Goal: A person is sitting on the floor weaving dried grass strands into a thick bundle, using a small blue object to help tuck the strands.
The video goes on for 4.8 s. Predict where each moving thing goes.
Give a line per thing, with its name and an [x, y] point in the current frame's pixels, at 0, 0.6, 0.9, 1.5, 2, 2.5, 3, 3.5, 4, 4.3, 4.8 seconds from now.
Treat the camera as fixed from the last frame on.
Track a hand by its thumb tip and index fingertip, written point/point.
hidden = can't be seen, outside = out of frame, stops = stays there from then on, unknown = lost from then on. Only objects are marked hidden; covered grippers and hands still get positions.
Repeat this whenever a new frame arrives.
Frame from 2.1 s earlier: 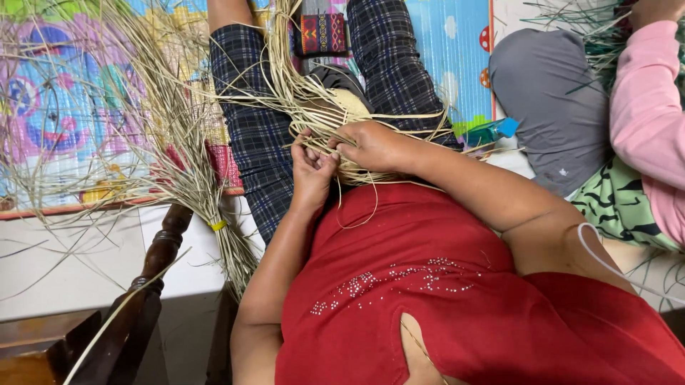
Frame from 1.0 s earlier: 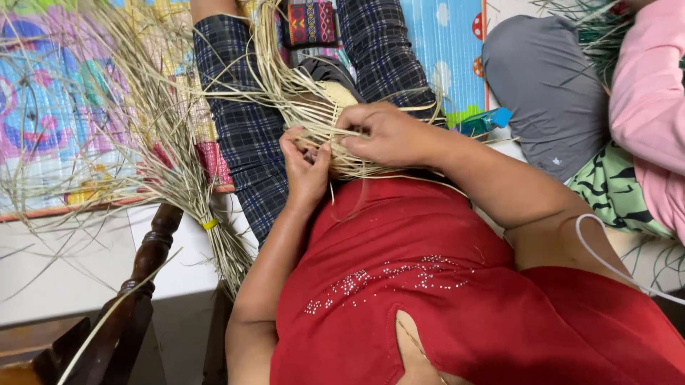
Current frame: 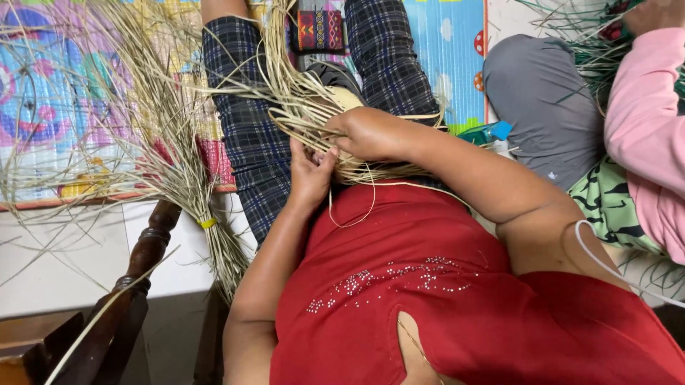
left hand: [336, 149]/[300, 123] [335, 151]/[297, 116] [337, 148]/[309, 117] [337, 150]/[314, 132] [331, 152]/[303, 127] stops
right hand: [336, 145]/[331, 138] [344, 140]/[332, 135] [345, 140]/[340, 139] [336, 149]/[334, 140] [334, 152]/[334, 147] [328, 145]/[328, 141] [314, 143]/[315, 136] [369, 172]/[370, 168] [349, 156]/[352, 152] [343, 152]/[351, 157] [286, 134]/[290, 144]

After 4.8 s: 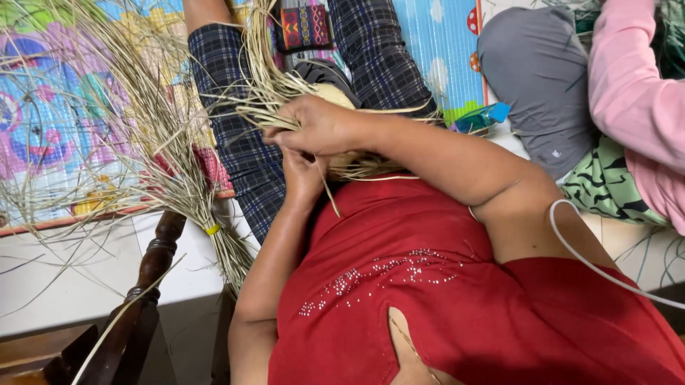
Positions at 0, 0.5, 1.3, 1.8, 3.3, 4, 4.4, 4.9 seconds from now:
left hand: [331, 147]/[294, 126] [326, 148]/[286, 124] [323, 138]/[291, 119] [326, 143]/[305, 127] [321, 142]/[290, 126] [318, 145]/[284, 133] [326, 141]/[281, 137] [322, 142]/[276, 120]
right hand: [276, 137]/[280, 146] [314, 139]/[315, 131] [338, 147]/[341, 145] [299, 132]/[305, 120] [340, 144]/[341, 147] [317, 142]/[307, 129] [339, 134]/[322, 130] [324, 142]/[333, 139]

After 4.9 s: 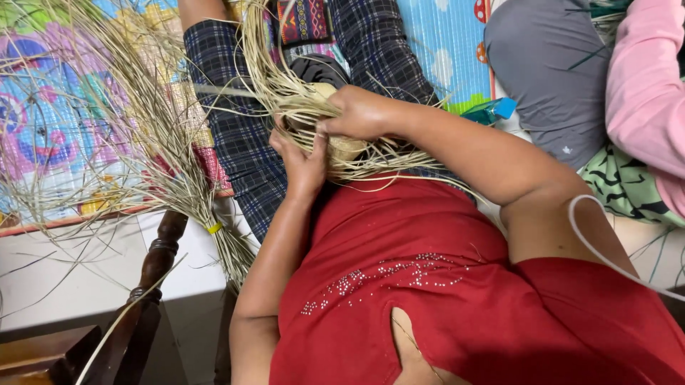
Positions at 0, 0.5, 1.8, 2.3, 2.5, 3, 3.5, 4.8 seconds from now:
left hand: [326, 134]/[279, 112] [328, 133]/[275, 115] [327, 135]/[296, 120] [326, 132]/[277, 112] [320, 131]/[292, 110] [322, 137]/[264, 118] [318, 130]/[273, 117] [322, 128]/[291, 102]
right hand: [327, 135]/[337, 131] [319, 132]/[321, 123] [284, 126]/[278, 124] [318, 130]/[316, 123] [352, 139]/[346, 129] [345, 135]/[346, 126] [297, 124]/[309, 123] [347, 127]/[345, 117]

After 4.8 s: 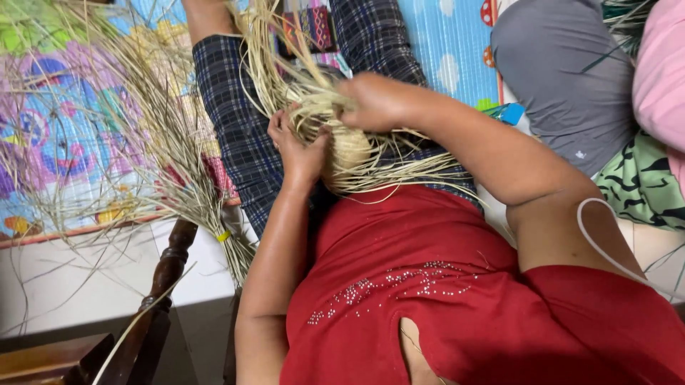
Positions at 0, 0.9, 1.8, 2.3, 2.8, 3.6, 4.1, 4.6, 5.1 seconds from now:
left hand: [327, 130]/[296, 105] [328, 131]/[280, 110] [321, 128]/[303, 121] [326, 128]/[303, 118] [326, 128]/[303, 119] [325, 125]/[279, 110] [314, 122]/[302, 111] [327, 121]/[298, 112] [327, 114]/[301, 106]
right hand: [351, 129]/[348, 119] [323, 112]/[336, 108] [342, 126]/[341, 127] [331, 123]/[344, 121] [332, 130]/[337, 126] [296, 102]/[295, 102] [334, 119]/[332, 114] [350, 82]/[349, 72] unknown

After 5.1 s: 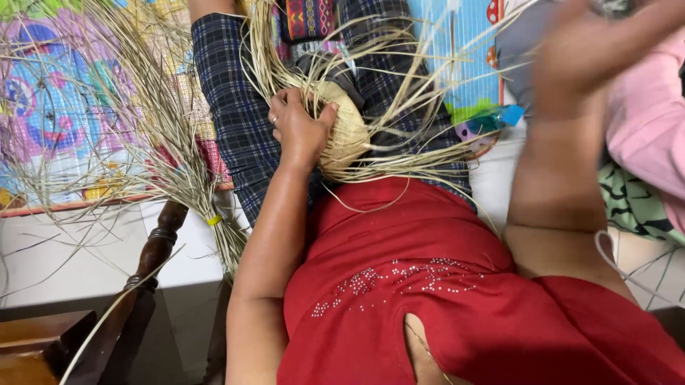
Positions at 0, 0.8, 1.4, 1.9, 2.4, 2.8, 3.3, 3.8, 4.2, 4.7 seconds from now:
left hand: [334, 110]/[307, 99] [160, 129]/[123, 147] [342, 154]/[348, 125] [366, 147]/[367, 127] [367, 148]/[371, 129] [364, 146]/[372, 123] [341, 176]/[349, 150] [329, 105]/[321, 119] [322, 96]/[318, 94] [311, 140]/[311, 148]

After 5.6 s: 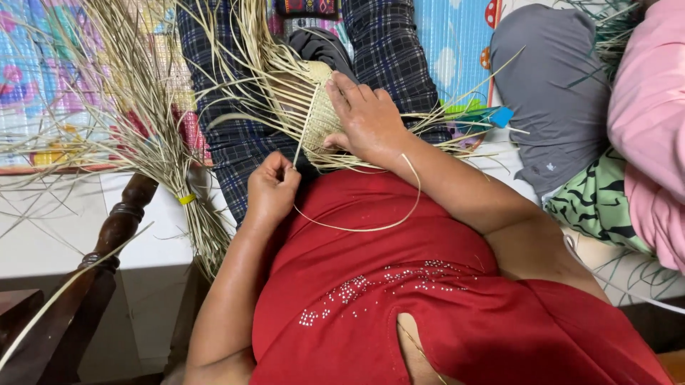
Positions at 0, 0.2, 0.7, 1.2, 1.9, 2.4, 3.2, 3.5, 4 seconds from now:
left hand: [291, 172]/[293, 176] [289, 168]/[291, 171] [296, 164]/[297, 166] [296, 162]/[297, 165] [280, 209]/[282, 212] [258, 234]/[261, 235] [221, 223]/[225, 225] [242, 141]/[246, 140] [273, 132]/[274, 132]
right hand: [326, 143]/[331, 83] [327, 145]/[331, 85] [322, 152]/[302, 135] [301, 148]/[315, 127] [299, 141]/[315, 119] [298, 137]/[315, 118] [299, 136]/[314, 117] stops

